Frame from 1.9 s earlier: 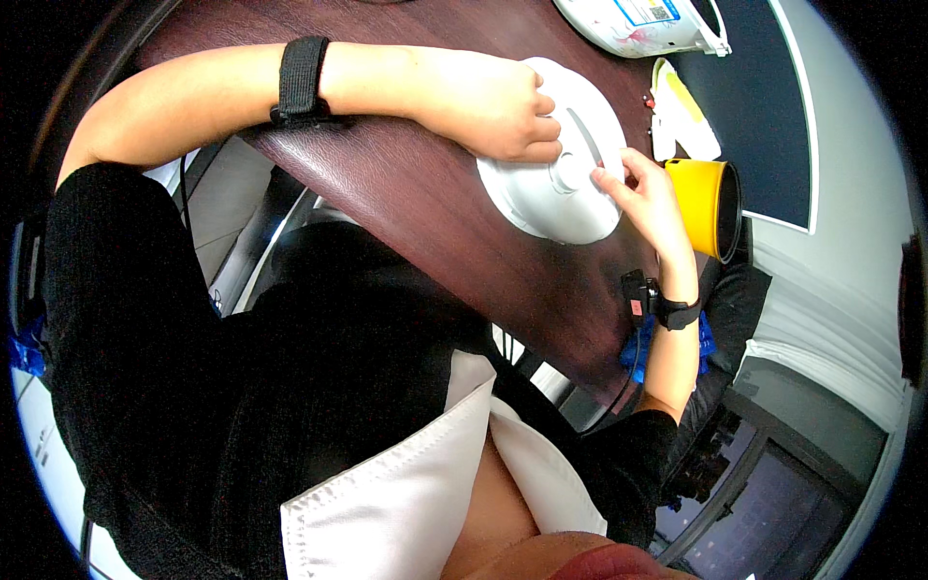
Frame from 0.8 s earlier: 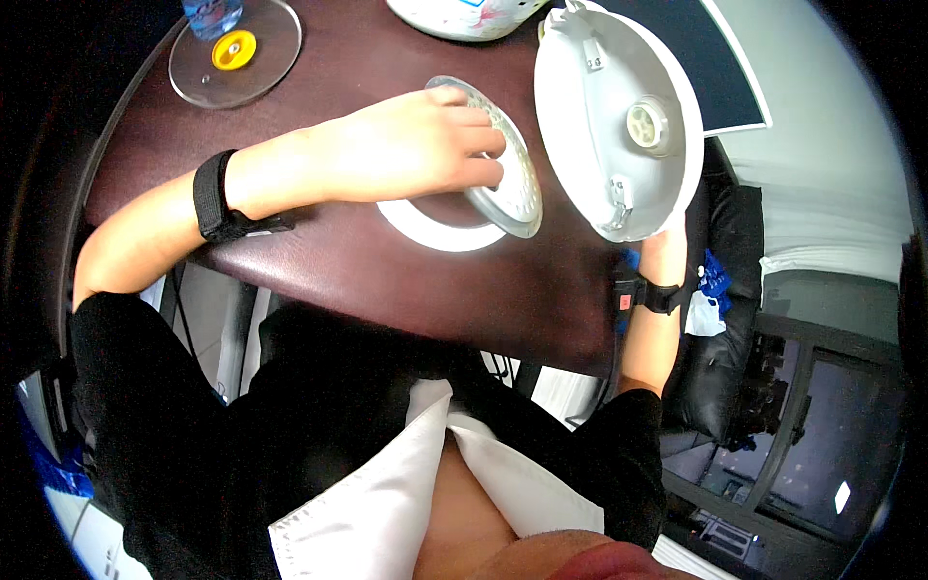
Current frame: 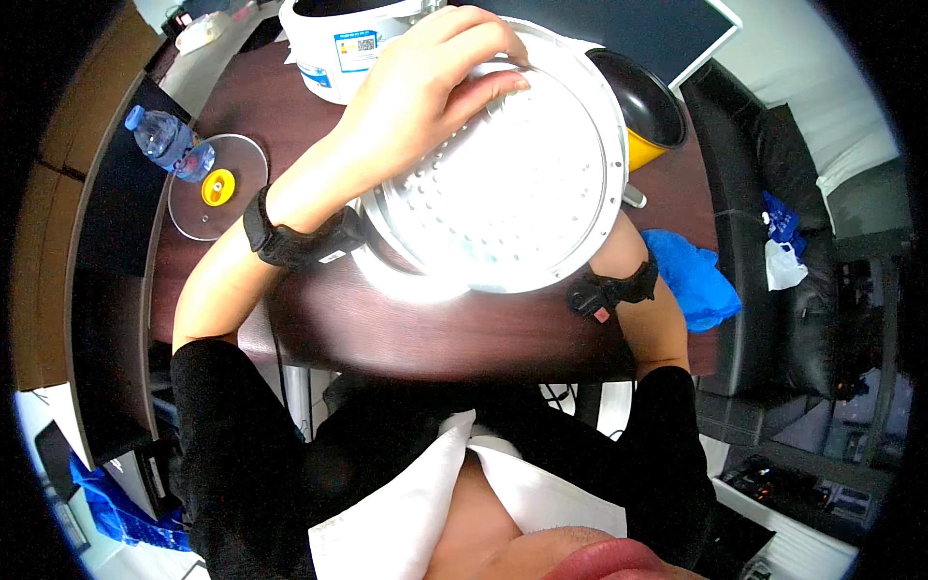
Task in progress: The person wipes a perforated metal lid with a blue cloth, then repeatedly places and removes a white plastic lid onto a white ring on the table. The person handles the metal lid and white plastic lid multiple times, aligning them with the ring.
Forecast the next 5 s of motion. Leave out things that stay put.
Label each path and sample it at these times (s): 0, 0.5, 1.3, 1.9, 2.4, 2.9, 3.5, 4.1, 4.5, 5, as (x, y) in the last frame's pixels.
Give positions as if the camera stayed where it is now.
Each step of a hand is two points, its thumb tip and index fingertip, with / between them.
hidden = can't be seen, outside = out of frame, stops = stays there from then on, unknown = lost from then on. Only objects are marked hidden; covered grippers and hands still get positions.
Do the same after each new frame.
white plastic rice cooker lid: (505, 152) (491, 151) (492, 173) (496, 181) (473, 129) (412, 154) (386, 171) (377, 183) (376, 163) (376, 152)
perforated metal inner lid: (496, 167) (497, 159) (497, 170) (501, 185) hidden hidden hidden hidden hidden hidden
left hand: (507, 90)/(516, 53) (546, 185)/(545, 77) (489, 228)/(561, 152) (496, 275)/(559, 154) (458, 150)/(503, 80) (337, 109)/(396, 108) (268, 145)/(337, 116) (244, 181)/(291, 149) (222, 163)/(278, 125) (217, 128)/(265, 93)
right hand: (530, 117)/(484, 81) (528, 157)/(486, 120) (512, 173)/(474, 133) (500, 179)/(465, 137) (533, 131)/(493, 181) (486, 135)/(485, 107) (411, 137)/(399, 127) (520, 112)/(506, 113) (494, 118)/(457, 104) (535, 72)/(490, 56)

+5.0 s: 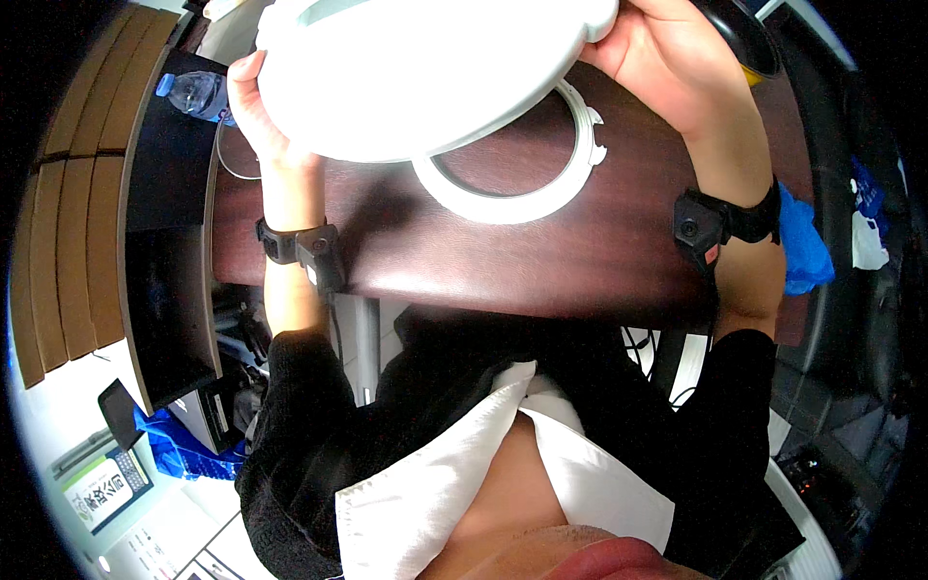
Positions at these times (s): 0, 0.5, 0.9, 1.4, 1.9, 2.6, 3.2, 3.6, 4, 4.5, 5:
white plastic rice cooker lid: (420, 58) (474, 48) (469, 66) (466, 70) (462, 70) (504, 75) (527, 75) (524, 73) (529, 68) (537, 60) (486, 37)
perforated metal inner lid: hidden hidden hidden hidden hidden hidden (536, 82) (532, 76) (532, 73) (537, 63) hidden
left hand: (242, 68)/(289, 24) (324, 63)/(362, 45) (350, 66)/(403, 59) (383, 72)/(425, 71) (391, 79)/(436, 79) (367, 74)/(404, 60) (432, 140)/(421, 103) (428, 131)/(429, 106) (430, 123)/(428, 101) (424, 118)/(418, 95) (382, 109)/(379, 71)
right hand: outside outside (594, 6)/(534, 14) (598, 12)/(510, 35) (609, 18)/(523, 19) (594, 21)/(535, 22) (622, 38)/(616, 18) (640, 21)/outside (655, 23)/outside (651, 24)/outside (608, 40)/outside

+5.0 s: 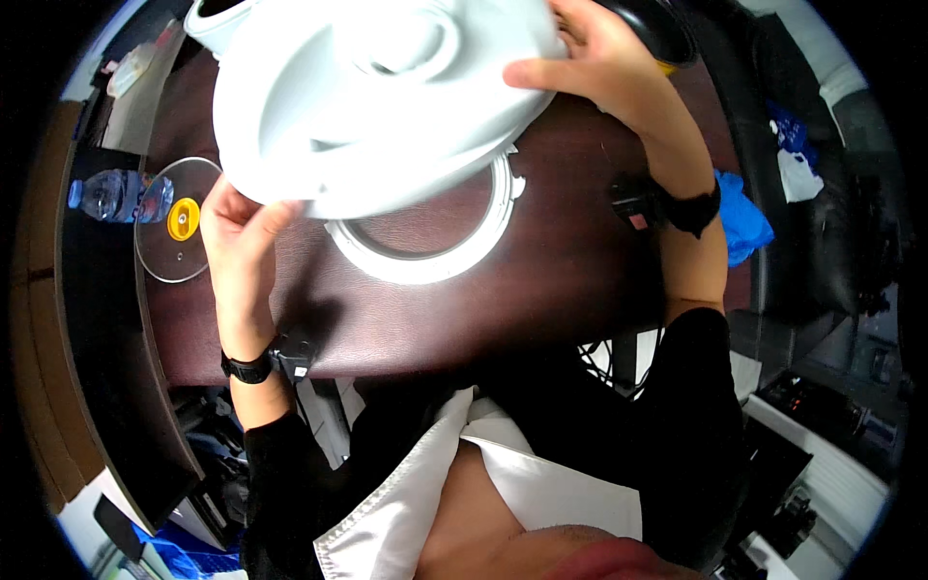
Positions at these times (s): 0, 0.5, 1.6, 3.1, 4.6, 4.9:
white plastic rice cooker lid: (384, 94) (408, 161) (411, 186) (405, 194) (416, 190) (481, 108)
left hand: (290, 198)/(279, 153) (304, 198)/(315, 177) (330, 218)/(314, 205) (341, 212)/(314, 211) (276, 237)/(294, 252) (305, 214)/(325, 209)
right hand: (516, 72)/(504, 6) (452, 119)/(459, 108) (444, 132)/(472, 102) (446, 171)/(433, 140) (472, 170)/(450, 132) (556, 106)/(528, 59)

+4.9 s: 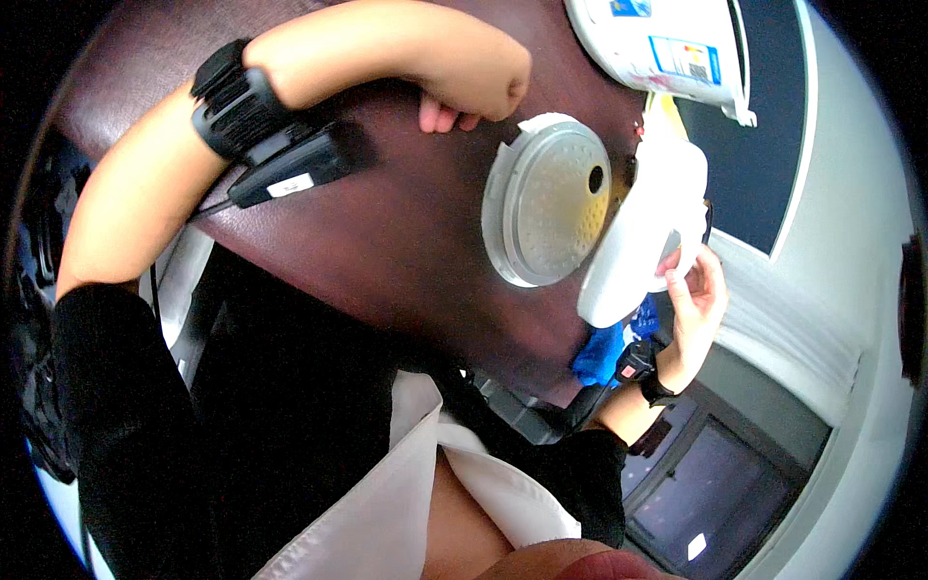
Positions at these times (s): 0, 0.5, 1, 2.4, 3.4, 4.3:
white plastic rice cooker lid: (645, 232) (607, 283) (596, 285) (631, 302) stops
perforated metal inner lid: (555, 200) (555, 200) (555, 200) (557, 193) (604, 232) (623, 229)
left hand: (490, 113)/(483, 120) (528, 154)/(575, 121) (507, 165)/(556, 118) (562, 120)/(558, 96) (544, 167)/(566, 181) (558, 205)/(603, 190)
right hand: (662, 269)/(677, 241) (622, 299)/(627, 286) (602, 304)/(612, 292) (570, 236)/(560, 242) (599, 267)/(604, 255) (615, 258)/(614, 242)

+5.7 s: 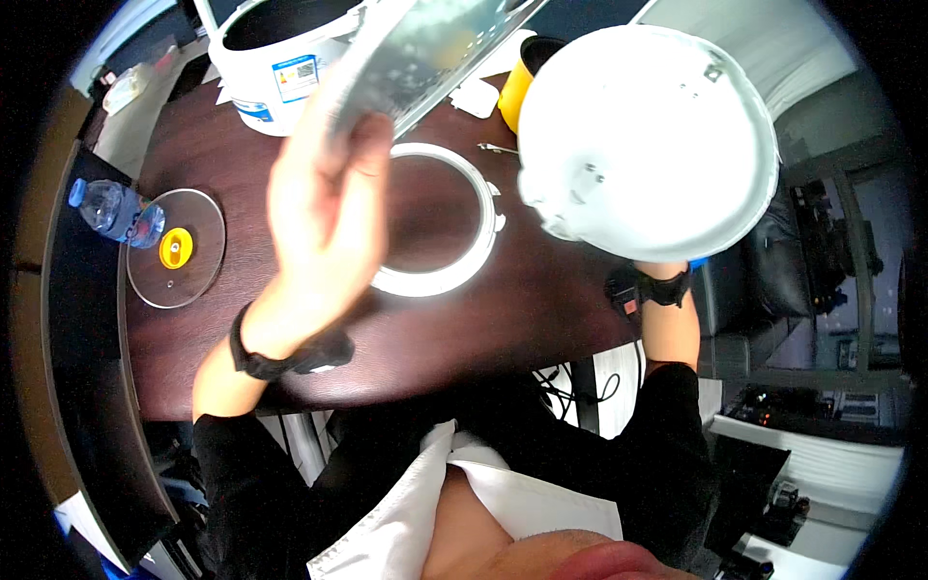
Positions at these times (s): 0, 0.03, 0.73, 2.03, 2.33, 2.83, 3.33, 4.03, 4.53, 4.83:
white plastic rice cooker lid: (647, 142) (626, 135) (510, 67) (464, 87) (477, 96) (473, 116) (461, 120) (461, 120) (406, 188) (411, 211)
perforated metal inner lid: (428, 58) (439, 49) (466, 53) (447, 89) (456, 95) (455, 110) (446, 115) (435, 132) hidden hidden
left hand: (370, 140)/(383, 76) (377, 143)/(402, 72) (437, 165)/(465, 65) (482, 219)/(447, 41) (476, 214)/(460, 56) (478, 223)/(449, 44) (477, 230)/(435, 47) (460, 201)/(404, 55) (297, 165)/(370, 157) (310, 180)/(363, 177)
right hand: (670, 129)/(635, 103) (654, 119)/(617, 93) (419, 130)/(416, 80) (502, 49)/(417, 41) (514, 53)/(424, 44) (543, 77)/(435, 63) (547, 73)/(426, 60) (495, 58)/(420, 57) (386, 154)/(411, 159) (369, 198)/(386, 186)

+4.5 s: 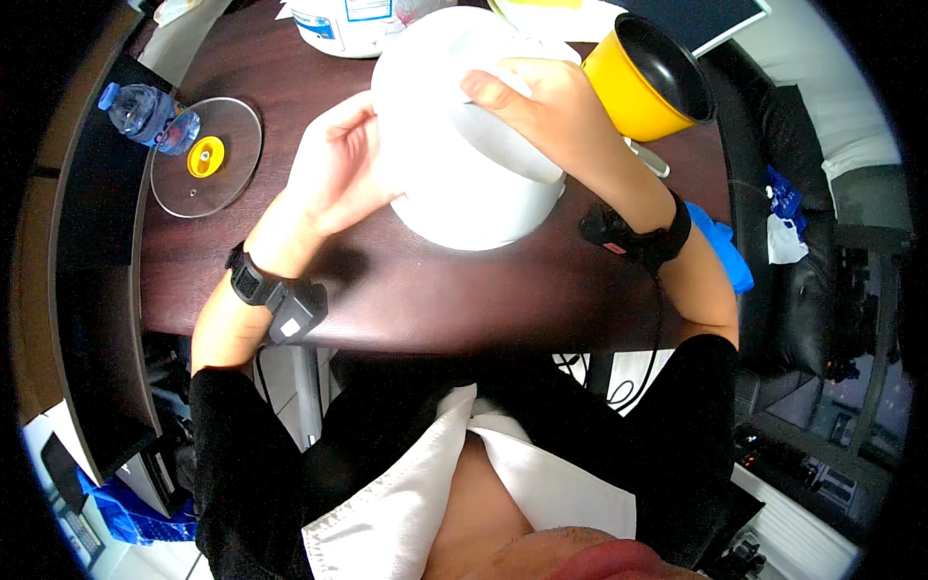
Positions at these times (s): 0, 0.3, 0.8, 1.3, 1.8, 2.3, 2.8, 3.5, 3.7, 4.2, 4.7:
white plastic rice cooker lid: (476, 128) (472, 154) (452, 148) (465, 142) (459, 142) (534, 119) (652, 154) (466, 153) (467, 154) (457, 158) (446, 159)
left hand: (357, 81)/(440, 88) (368, 101)/(427, 110) (357, 130)/(387, 122) (331, 121)/(369, 111) (319, 125)/(360, 110) (534, 191)/(512, 83) (596, 320)/(609, 126) (383, 146)/(411, 132) (384, 150)/(400, 133) (356, 148)/(377, 135) (342, 137)/(358, 128)
right hand: (460, 87)/(484, 101) (429, 131)/(450, 124) (557, 125)/(557, 124) (600, 145)/(562, 145) (603, 157)/(565, 143) (626, 144)/(584, 123) (635, 163)/(600, 150) (560, 129)/(541, 130) (548, 131)/(536, 139) (523, 144)/(531, 154) (520, 136)/(526, 146)

